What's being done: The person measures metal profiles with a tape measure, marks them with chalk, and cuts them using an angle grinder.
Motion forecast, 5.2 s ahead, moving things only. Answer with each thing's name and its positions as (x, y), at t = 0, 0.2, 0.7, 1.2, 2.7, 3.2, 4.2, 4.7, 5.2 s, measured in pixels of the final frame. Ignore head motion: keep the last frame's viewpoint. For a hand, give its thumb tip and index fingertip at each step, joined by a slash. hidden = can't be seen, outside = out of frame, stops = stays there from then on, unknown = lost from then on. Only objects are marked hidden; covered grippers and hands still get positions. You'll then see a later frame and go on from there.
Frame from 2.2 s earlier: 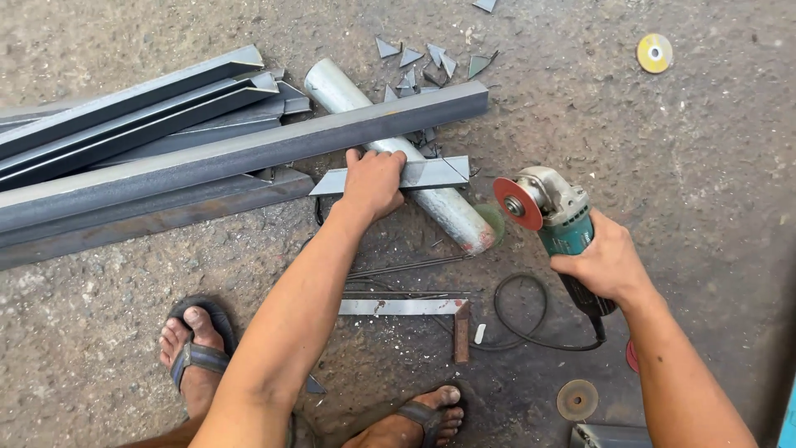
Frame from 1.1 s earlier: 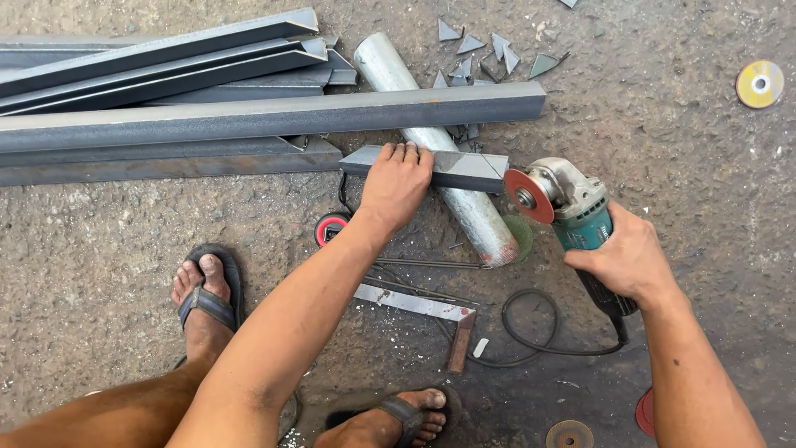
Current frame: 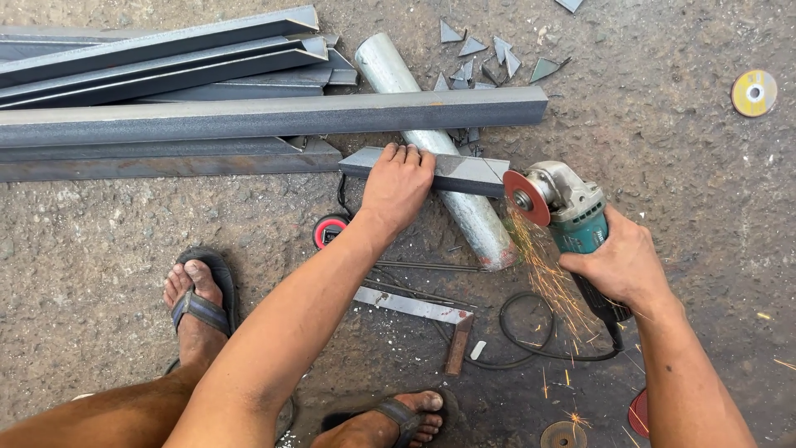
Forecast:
teal angle grinder with red disc: (578, 225) (576, 223) (576, 224) (576, 225) (580, 225) (579, 225) (574, 241) stops
right hand: (565, 259)/(589, 235) (564, 258)/(589, 237) (563, 256)/(585, 227) (558, 256)/(582, 225) (568, 259)/(586, 230) (563, 258)/(583, 226) (551, 266)/(577, 245) (545, 273)/(571, 251) (545, 273)/(571, 252)

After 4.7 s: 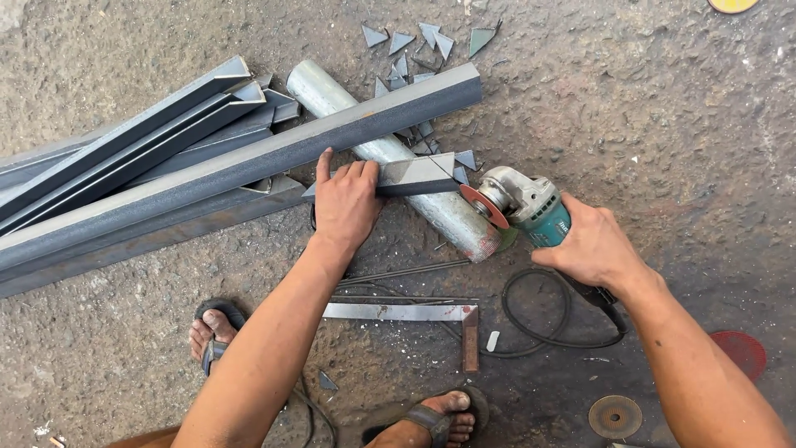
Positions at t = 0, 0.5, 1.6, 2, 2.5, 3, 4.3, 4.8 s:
left hand: (382, 200)/(370, 178) (384, 200)/(371, 178) (380, 199)/(371, 177) (377, 190)/(372, 177) (371, 186)/(372, 177) stops

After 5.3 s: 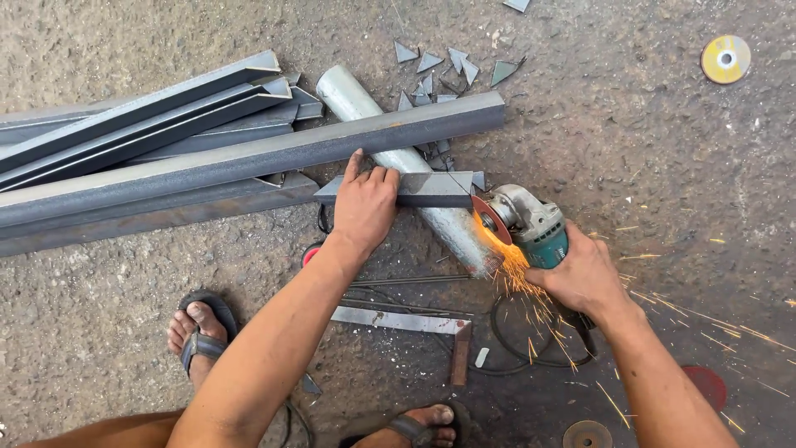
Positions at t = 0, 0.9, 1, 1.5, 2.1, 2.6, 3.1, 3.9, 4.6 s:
teal angle grinder with red disc: (544, 240) (541, 240) (541, 240) (541, 240) (540, 240) (551, 234) (560, 226) (554, 211) (552, 208)
left hand: (388, 193)/(388, 180) (386, 193)/(389, 182) (386, 193)/(388, 183) (385, 193)/(387, 184) (385, 195)/(387, 183) (391, 208)/(388, 181) (396, 214)/(387, 184) stops
right hand: (524, 278)/(547, 246) (525, 276)/(544, 242) (525, 273)/(546, 240) (523, 275)/(544, 242) (526, 271)/(548, 237) (527, 269)/(554, 236) (538, 260)/(565, 232) (533, 243)/(556, 214) (537, 247)/(556, 206)

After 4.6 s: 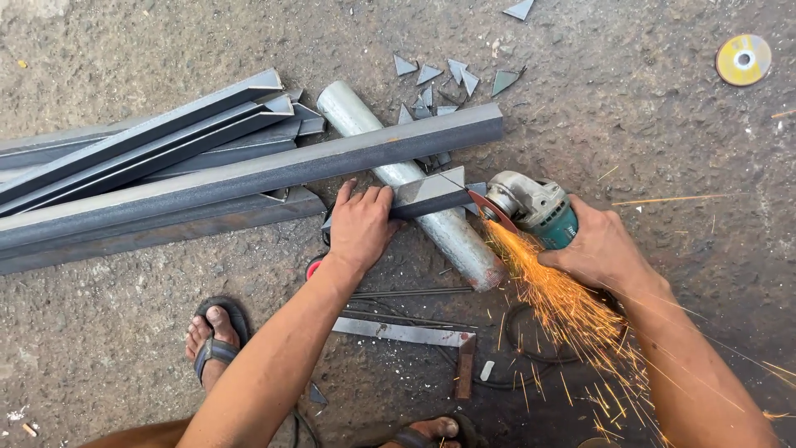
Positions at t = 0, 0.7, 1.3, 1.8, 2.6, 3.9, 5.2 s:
teal angle grinder with red disc: (553, 223) (556, 228) (555, 228) (551, 223) (549, 223) (553, 220) (598, 257)
short gray angle iron piece: (396, 202) (397, 202) (396, 201) (394, 202) (394, 201) (397, 202) (405, 227)
left hand: (397, 227)/(386, 201) (397, 228)/(386, 203) (397, 230)/(385, 203) (396, 229)/(385, 205) (395, 229)/(384, 206) (399, 224)/(387, 204) (391, 241)/(394, 227)
right hand: (538, 263)/(558, 220) (538, 270)/(557, 226) (537, 266)/(562, 226) (536, 266)/(558, 220) (532, 259)/(553, 217) (543, 255)/(553, 215) (576, 287)/(602, 260)

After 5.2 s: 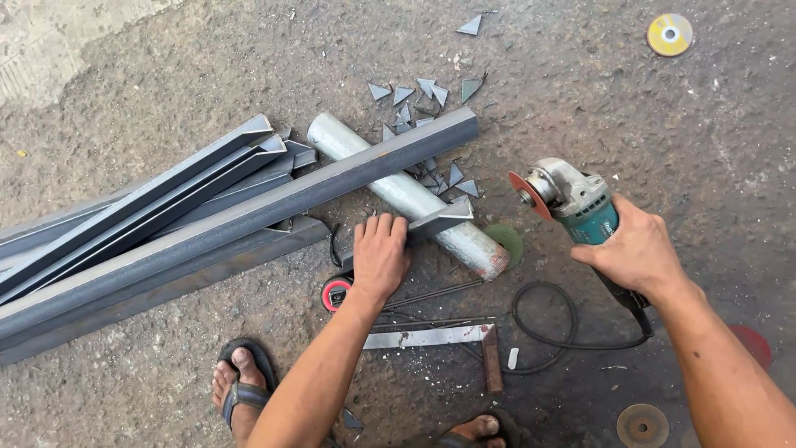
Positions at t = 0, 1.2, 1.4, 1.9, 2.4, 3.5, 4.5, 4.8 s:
teal angle grinder with red disc: (590, 219) (553, 227) (550, 224) (551, 226) (550, 221) (545, 226) (552, 218) (543, 222)
right hand: (577, 250)/(595, 221) (547, 246)/(570, 204) (542, 244)/(566, 201) (547, 241)/(565, 200) (553, 241)/(565, 197) (544, 242)/(559, 200) (548, 239)/(574, 195) (540, 241)/(559, 199)

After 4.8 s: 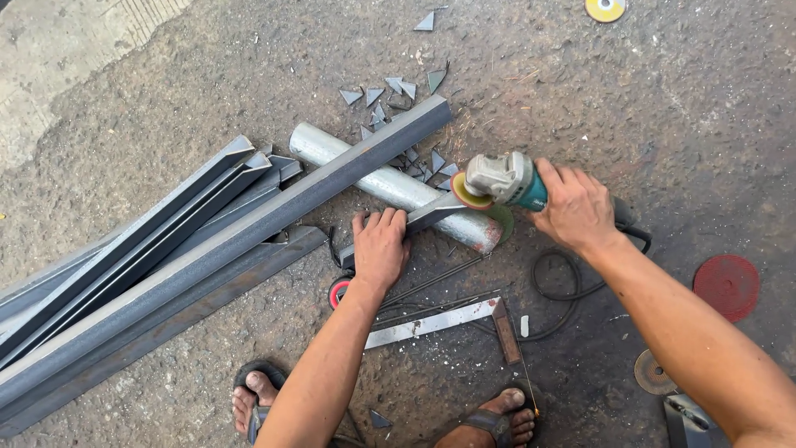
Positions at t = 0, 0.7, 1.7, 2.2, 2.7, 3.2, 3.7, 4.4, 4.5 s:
teal angle grinder with red disc: (529, 188) (536, 179) (535, 184) (531, 179) (535, 173) (529, 179) (585, 184) (596, 208) (599, 206)
short gray angle iron piece: (403, 225) (404, 225) (405, 225) (404, 226) (402, 225) (403, 226) (398, 224) (389, 210) (389, 210)
left hand: (406, 243)/(401, 229) (405, 239)/(402, 230) (403, 241)/(401, 229) (403, 241)/(401, 230) (402, 239)/(401, 230) (402, 242)/(401, 229) (409, 234)/(394, 200) (568, 289)/(540, 268) (580, 287)/(545, 271)
right hand: (530, 207)/(540, 163) (544, 198)/(546, 152) (537, 198)/(541, 157) (542, 198)/(540, 154) (541, 195)/(547, 147) (536, 197)/(537, 152) (563, 207)/(588, 188) (578, 220)/(591, 219) (586, 216)/(593, 219)

